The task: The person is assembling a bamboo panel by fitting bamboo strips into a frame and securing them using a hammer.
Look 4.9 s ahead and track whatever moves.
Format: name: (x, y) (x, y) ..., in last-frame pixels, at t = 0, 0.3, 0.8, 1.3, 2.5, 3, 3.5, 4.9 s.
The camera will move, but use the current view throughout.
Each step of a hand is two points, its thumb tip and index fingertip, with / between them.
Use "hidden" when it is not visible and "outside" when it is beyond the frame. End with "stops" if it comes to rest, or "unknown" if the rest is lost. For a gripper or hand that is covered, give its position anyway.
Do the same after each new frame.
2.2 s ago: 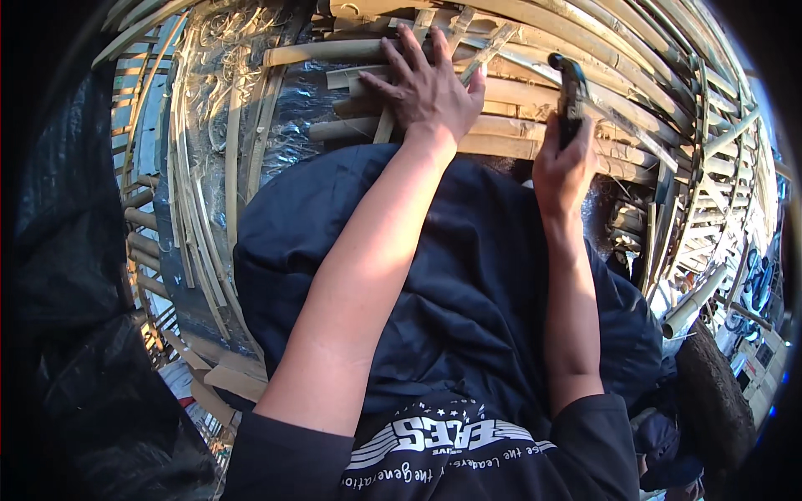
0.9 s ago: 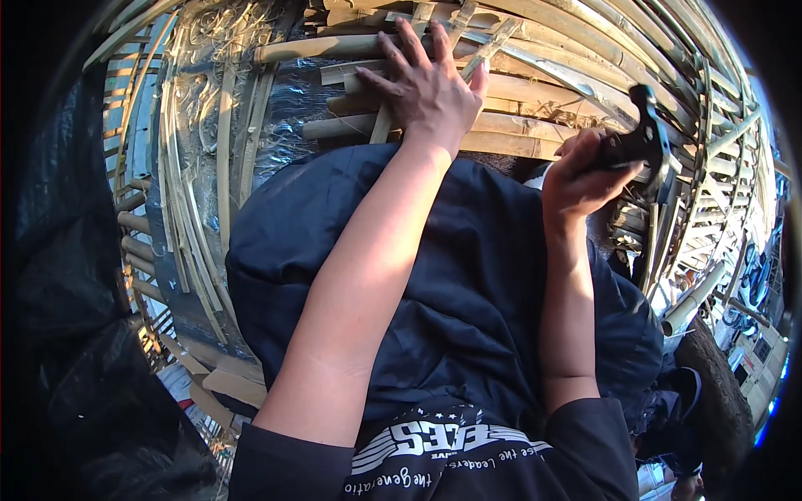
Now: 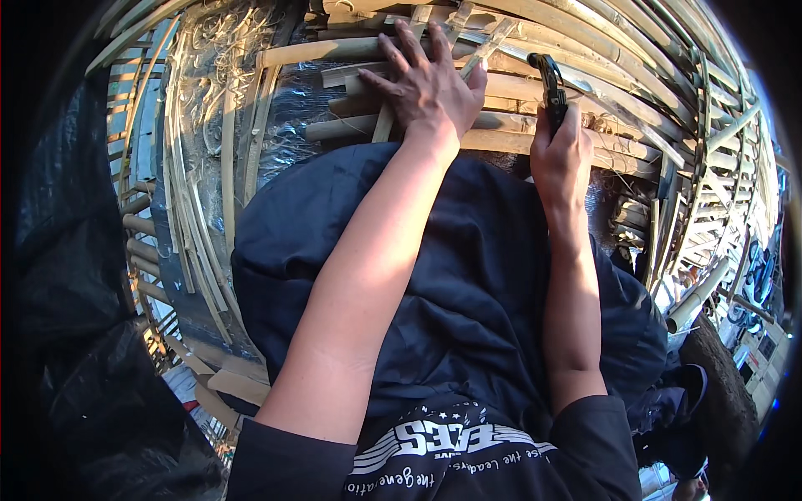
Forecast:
small black claw hammer: (554, 95) (569, 91) (563, 93) (557, 91) (626, 127) (638, 122) (675, 175) (615, 138)
long thin pale bamboo strip: (566, 78) (566, 78) (566, 78) (566, 78) (566, 78) (566, 78) (566, 78) (648, 130)
left hand: (477, 61)/(429, 21) (471, 61)/(424, 20) (476, 68)/(429, 25) (476, 63)/(429, 21) (483, 62)/(434, 17) (477, 57)/(430, 14) (476, 63)/(429, 22) (478, 44)/(492, 17)
right hand: (541, 109)/(557, 121) (550, 109)/(569, 111) (547, 111)/(565, 120) (541, 110)/(562, 108) (586, 118)/(606, 127) (589, 106)/(628, 112) (641, 141)/(653, 147) (597, 140)/(596, 149)

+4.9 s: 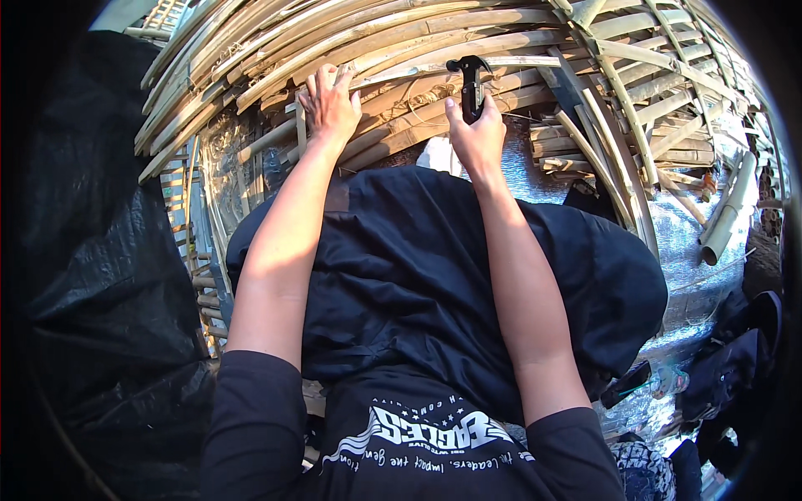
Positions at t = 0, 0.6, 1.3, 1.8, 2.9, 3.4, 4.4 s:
small black claw hammer: (471, 90) (473, 88) (464, 90) (465, 91) (518, 90) (501, 91) (495, 89)
long thin pale bamboo strip: (426, 68) (434, 46) (311, 25) (298, 29) (430, 53) (410, 63) (414, 67)
left hand: (355, 93)/(350, 72) (347, 83)/(348, 71) (307, 72)/(301, 65) (301, 72)/(294, 65) (371, 87)/(365, 73) (375, 83)/(369, 76) (374, 83)/(370, 80)
right hand: (449, 103)/(466, 110) (448, 98)/(464, 107) (442, 105)/(460, 108) (443, 107)/(462, 109) (488, 96)/(501, 107) (478, 103)/(490, 111) (472, 102)/(481, 105)

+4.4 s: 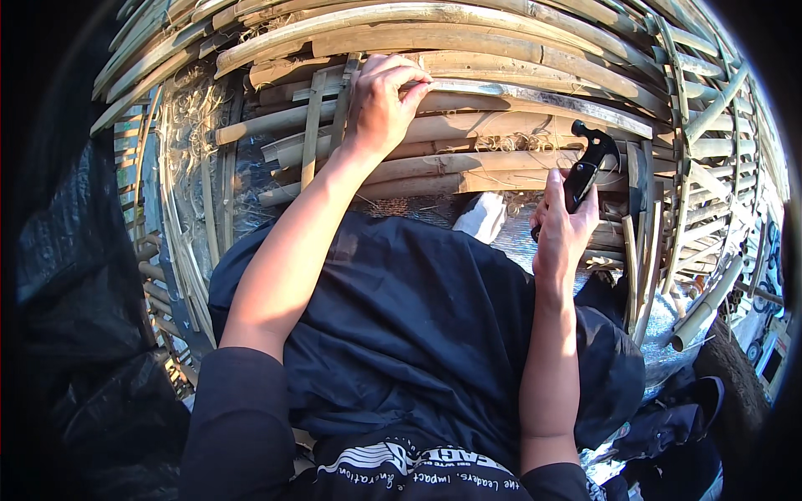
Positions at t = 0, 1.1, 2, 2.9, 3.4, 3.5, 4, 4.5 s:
small black claw hammer: (584, 169) (568, 152) (569, 157) (567, 155) (484, 162) (478, 144) (471, 117) (471, 118)
left hand: (427, 86)/(425, 80) (370, 119)/(365, 88) (434, 122)/(421, 81) (428, 115)/(422, 82) (390, 105)/(323, 86) (398, 106)/(330, 87) (403, 100)/(337, 83) (405, 101)/(339, 83)
right hand: (554, 172)/(558, 176) (539, 158)/(553, 161) (544, 163)/(556, 162) (537, 163)/(546, 165) (491, 180)/(508, 172) (482, 154)/(502, 156) (482, 121)/(507, 140) (474, 118)/(497, 131)

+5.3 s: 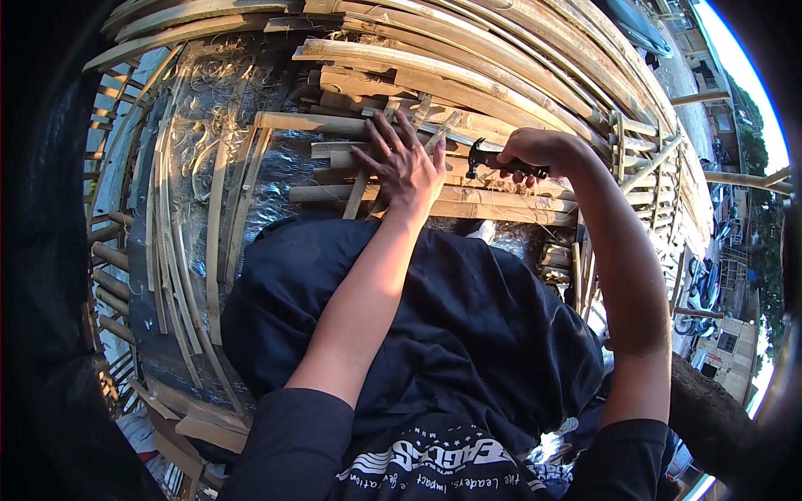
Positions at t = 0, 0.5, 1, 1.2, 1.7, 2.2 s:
small black claw hammer: (500, 162) (495, 162) (500, 164) (489, 153) (494, 144) (500, 150)
right hand: (495, 156)/(501, 173) (509, 169)/(493, 156) (487, 166)/(488, 159) (479, 142)/(486, 145) (524, 93)/(516, 129) (543, 104)/(532, 138)

